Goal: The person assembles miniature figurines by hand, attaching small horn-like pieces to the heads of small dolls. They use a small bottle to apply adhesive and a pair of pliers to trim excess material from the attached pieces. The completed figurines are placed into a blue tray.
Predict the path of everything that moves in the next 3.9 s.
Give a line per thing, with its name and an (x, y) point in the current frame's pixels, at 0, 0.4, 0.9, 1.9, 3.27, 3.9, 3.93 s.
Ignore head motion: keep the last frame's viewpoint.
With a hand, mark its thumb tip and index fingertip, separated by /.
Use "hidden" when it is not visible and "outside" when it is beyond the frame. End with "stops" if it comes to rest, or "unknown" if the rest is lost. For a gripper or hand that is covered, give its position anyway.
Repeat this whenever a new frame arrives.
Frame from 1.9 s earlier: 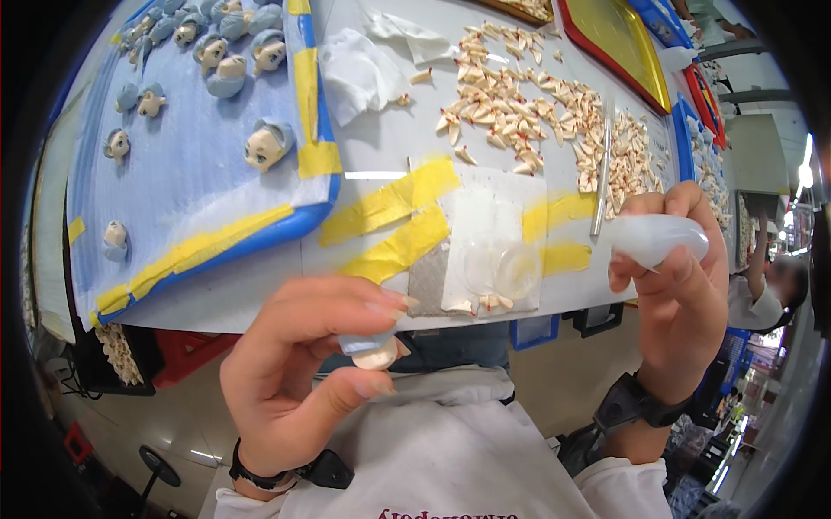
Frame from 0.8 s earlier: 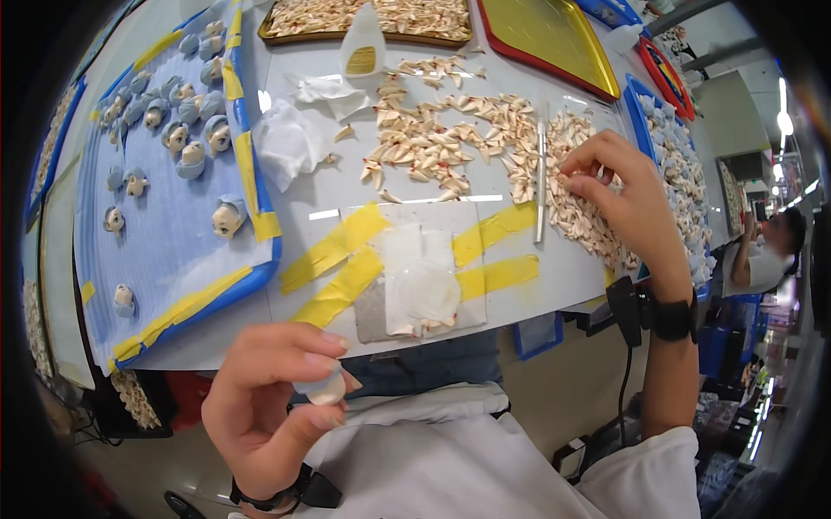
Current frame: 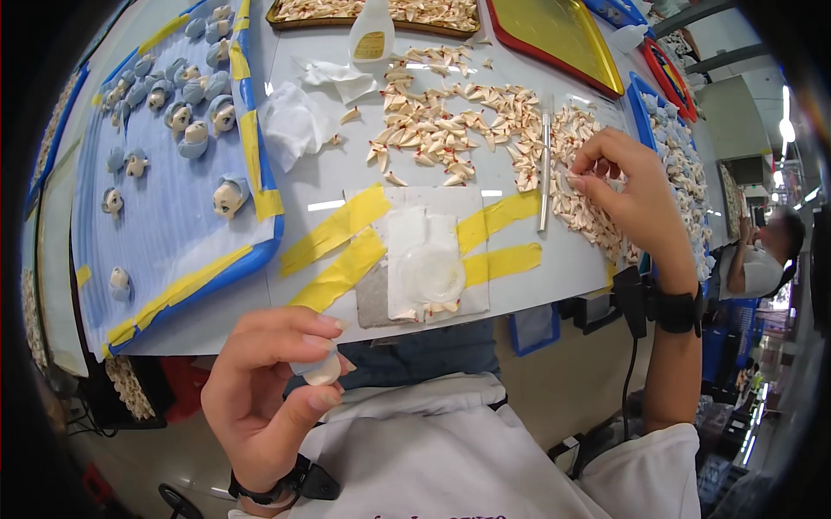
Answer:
blue-haired doll head: (317, 366) (316, 365) (311, 362) (342, 367) (414, 395) (323, 341) (325, 344)
cream horn piece with red tip: hidden hidden (577, 180) (516, 268) (440, 410) (329, 365) (330, 366)
left hand: (336, 397)/(313, 346) (331, 392)/(312, 343) (327, 390)/(309, 341) (365, 402)/(342, 336) (444, 430)/(386, 368) (387, 408)/(305, 305) (389, 405)/(309, 304)
right hand: (587, 179)/(590, 168) (612, 176)/(606, 166) (595, 180)/(593, 168) (528, 268)/(543, 247) (466, 363)/(458, 377) (514, 145)/(509, 124) (510, 145)/(506, 125)

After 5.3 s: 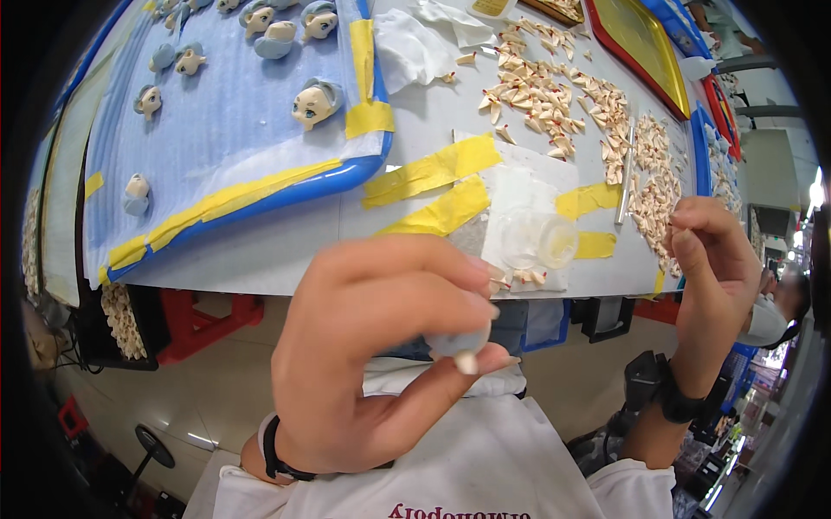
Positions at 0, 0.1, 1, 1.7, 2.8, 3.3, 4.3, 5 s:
blue-haired doll head: (457, 343) (451, 331) (478, 336) (474, 347) (504, 382) (515, 371) (506, 381) (518, 391)
cream horn piece with red tip: (466, 363) (440, 354) (439, 326) (433, 352) hidden (476, 368) (471, 376) (482, 389)
cream horn piece with red tip: (671, 230) (665, 239) (609, 278) (511, 349) (541, 372) (539, 388) (534, 393) (544, 400)
left hand: (497, 367)/(472, 303) (508, 383)/(467, 292) (516, 413)/(468, 283) (499, 419)/(473, 309) (510, 438)/(495, 342) (524, 437)/(509, 327) (514, 419)/(512, 346) (518, 426)/(527, 358)
right hand: (676, 236)/(680, 223) (666, 247)/(677, 230) (598, 284)/(623, 271) (513, 356)/(536, 354) (559, 401)/(570, 343) (550, 368)/(571, 370) (518, 396)/(561, 378) (535, 384)/(573, 381)

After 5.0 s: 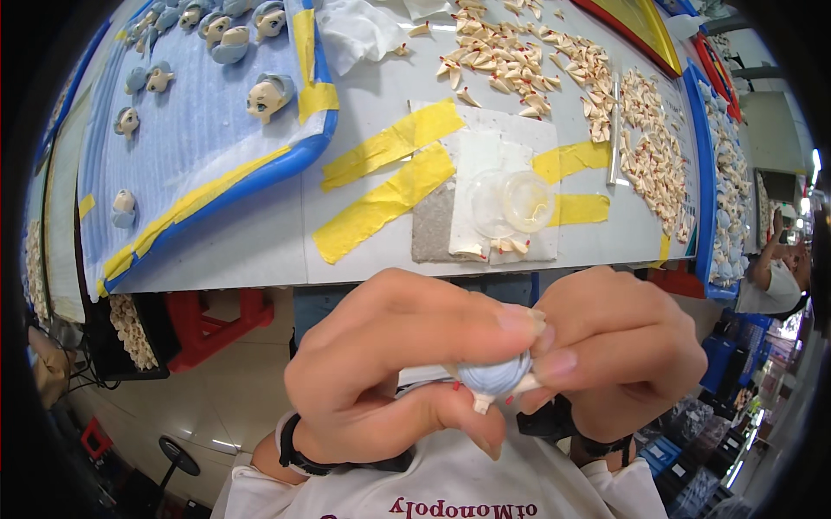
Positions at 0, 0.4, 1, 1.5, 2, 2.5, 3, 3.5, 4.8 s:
blue-haired doll head: (493, 374) (505, 403) (506, 409) (496, 363) (501, 358) (505, 354) (503, 354) (499, 353) (506, 351)
cream horn piece with red tip: (452, 372) (454, 370) (456, 366) (458, 363) (464, 355) (472, 345) (472, 345) hidden hidden
cream horn piece with red tip: (526, 384) (526, 397) (527, 402) (528, 370) (527, 366) (523, 357) (524, 355) (525, 356) (540, 363)
left hand: (497, 414)/(500, 336) (529, 438)/(518, 350) (534, 451)/(522, 361) (499, 400)/(495, 324) (509, 409)/(502, 320) (517, 430)/(495, 298) (509, 395)/(482, 306) (491, 369)/(480, 310) (496, 393)/(491, 329)
right hand: (517, 366)/(557, 361) (554, 347)/(569, 369) (560, 366)/(564, 378) (535, 354)/(562, 344) (534, 352)/(562, 344) (519, 364)/(563, 335) (512, 366)/(561, 346) (513, 379)/(559, 347) (535, 370)/(578, 346)

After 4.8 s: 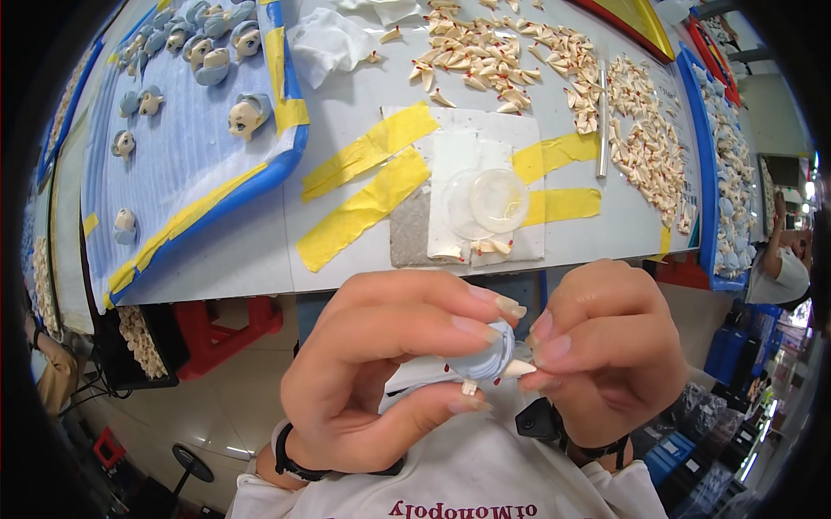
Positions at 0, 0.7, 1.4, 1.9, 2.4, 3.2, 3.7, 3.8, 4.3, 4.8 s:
blue-haired doll head: (482, 356) (473, 374) (479, 364) (483, 388) (486, 387) (503, 378) (508, 381) (512, 381) (512, 374) (503, 361)
cream horn piece with red tip: (518, 368) (516, 372) (508, 356) (506, 378) (509, 377) (525, 364) (529, 369) (533, 370) (540, 374) (525, 380)
left hand: (477, 398)/(459, 335) (475, 423)/(445, 356) (492, 413)/(458, 327) (481, 416)/(461, 361) (492, 405)/(469, 357) (509, 413)/(473, 349) (507, 409)/(491, 357) (508, 407)/(495, 362) (511, 392)/(511, 351) (508, 398)/(491, 316)
right hand: (516, 375)/(557, 351) (527, 371)/(544, 357) (478, 405)/(518, 348) (473, 433)/(513, 371) (481, 422)/(514, 365) (503, 404)/(533, 346) (508, 400)/(543, 344) (515, 403)/(550, 347) (522, 388)/(560, 359) (527, 377)/(546, 369)

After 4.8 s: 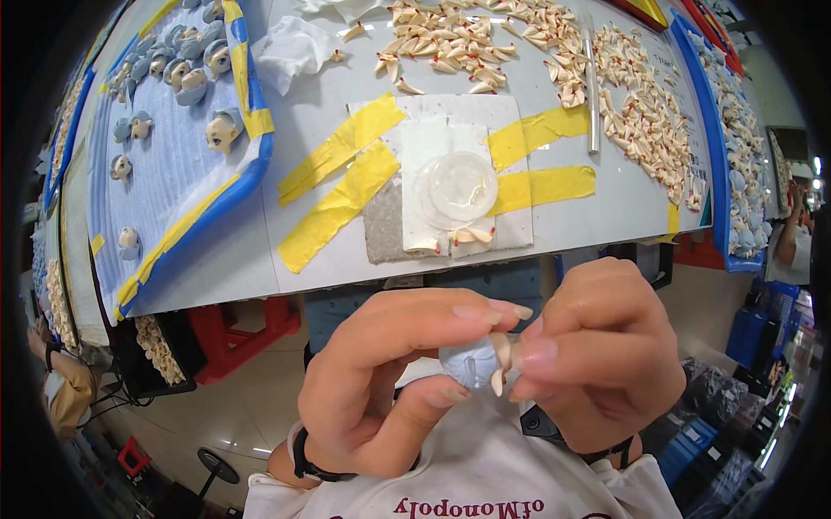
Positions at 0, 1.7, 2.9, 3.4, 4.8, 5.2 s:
blue-haired doll head: (474, 361) (475, 360) (518, 440) (534, 484) (526, 466) (510, 484)
cream horn piece with red tip: (499, 381) (489, 381) hidden (549, 488) (529, 485) (500, 502)
left hand: (481, 401)/(460, 313) (481, 395)/(478, 318) (518, 444)/(537, 428) (542, 505)/(543, 472) (500, 473)/(520, 457) (495, 516)/(508, 460)
right hand: (511, 376)/(526, 369) (495, 375)/(517, 362) (534, 435)/(574, 410) (530, 475)/(578, 458) (515, 455)/(554, 459) (504, 454)/(508, 488)

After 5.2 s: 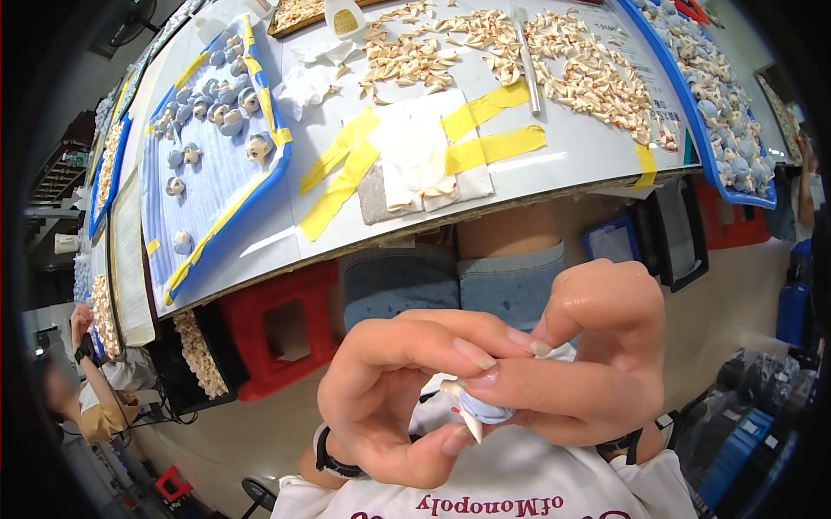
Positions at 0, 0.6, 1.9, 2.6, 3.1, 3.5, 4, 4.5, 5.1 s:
blue-haired doll head: (482, 404) (461, 396) (500, 343) (500, 344) (493, 350) (482, 349) (502, 337) (483, 322) hidden
cream horn piece with red tip: (473, 426) (447, 413) (485, 364) (483, 358) hidden hidden hidden hidden hidden
left hand: (470, 446)/(456, 345) (438, 435)/(446, 346) (473, 394)/(494, 303) (461, 383)/(497, 310) (471, 374)/(482, 317) (466, 369)/(461, 329) (499, 381)/(507, 311) (493, 344)/(494, 278) (326, 377)/(344, 314)
right hand: (490, 390)/(474, 399) (446, 386)/(457, 371) (486, 338)/(507, 317) (481, 353)/(504, 334) (476, 350)/(514, 331) (476, 360)/(506, 335) (492, 347)/(514, 313) (496, 347)/(495, 291) (683, 0)/(690, 4)

